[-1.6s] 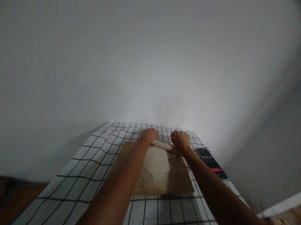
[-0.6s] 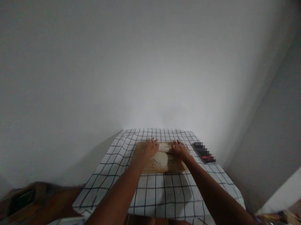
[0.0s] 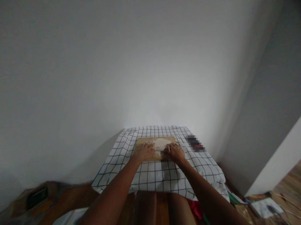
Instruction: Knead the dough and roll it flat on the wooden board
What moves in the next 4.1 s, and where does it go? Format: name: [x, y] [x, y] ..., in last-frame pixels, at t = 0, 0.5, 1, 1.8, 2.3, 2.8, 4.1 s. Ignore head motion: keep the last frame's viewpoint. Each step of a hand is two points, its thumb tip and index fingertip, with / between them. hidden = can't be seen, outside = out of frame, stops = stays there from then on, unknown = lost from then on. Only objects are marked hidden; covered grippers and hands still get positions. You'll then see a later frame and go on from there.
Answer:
wooden rolling pin: [161, 154] [161, 149] [161, 144] [161, 139] [161, 142] [161, 146] [161, 158]
left hand: [153, 153]/[154, 153] [156, 151]/[155, 146] [157, 139]/[156, 137] [158, 130]/[155, 130] unknown
right hand: [168, 147]/[168, 147] [167, 146]/[168, 143] [167, 138]/[168, 140] [167, 134]/[168, 134] unknown

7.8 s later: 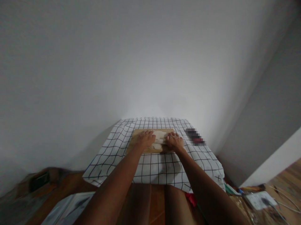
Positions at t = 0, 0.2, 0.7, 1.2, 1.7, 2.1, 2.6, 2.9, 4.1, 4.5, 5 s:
left hand: [154, 136]/[154, 134] [155, 133]/[154, 131] [156, 130]/[154, 127] [153, 136]/[153, 133] [152, 141]/[153, 136] [152, 141]/[153, 137] [152, 140]/[153, 137] [152, 140]/[152, 136] [153, 137]/[152, 134] [153, 136]/[152, 134] [153, 135]/[153, 131]

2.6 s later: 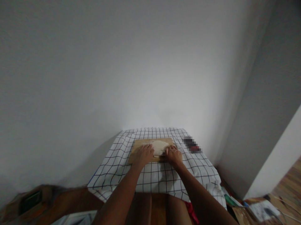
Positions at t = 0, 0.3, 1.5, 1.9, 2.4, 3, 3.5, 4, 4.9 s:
wooden rolling pin: [159, 156] [160, 156] [159, 152] [160, 152] [160, 150] [160, 150] [160, 149] [160, 149] [159, 152]
left hand: [152, 150]/[153, 146] [152, 149]/[153, 146] [153, 147]/[152, 144] [153, 146]/[152, 143] [153, 145]/[153, 141] [154, 143]/[153, 141] [154, 142]/[153, 138] [154, 141]/[153, 137] [152, 147]/[153, 143]
right hand: [167, 149]/[167, 151] [167, 148]/[168, 151] [167, 146]/[167, 147] [167, 146]/[167, 147] [167, 145]/[168, 146] [168, 143]/[168, 145] [167, 142]/[168, 144] [167, 142]/[168, 143] [167, 146]/[166, 147]

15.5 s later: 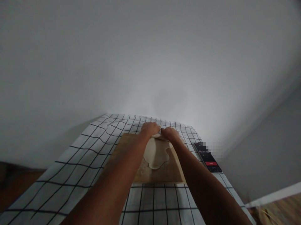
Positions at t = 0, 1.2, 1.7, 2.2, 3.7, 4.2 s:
wooden rolling pin: [160, 136] [154, 167] [156, 177] [155, 171] [161, 143] [158, 149]
left hand: [158, 128]/[156, 129] [147, 158]/[151, 150] [143, 175]/[149, 161] [147, 165]/[151, 153] [156, 131]/[153, 129] unknown

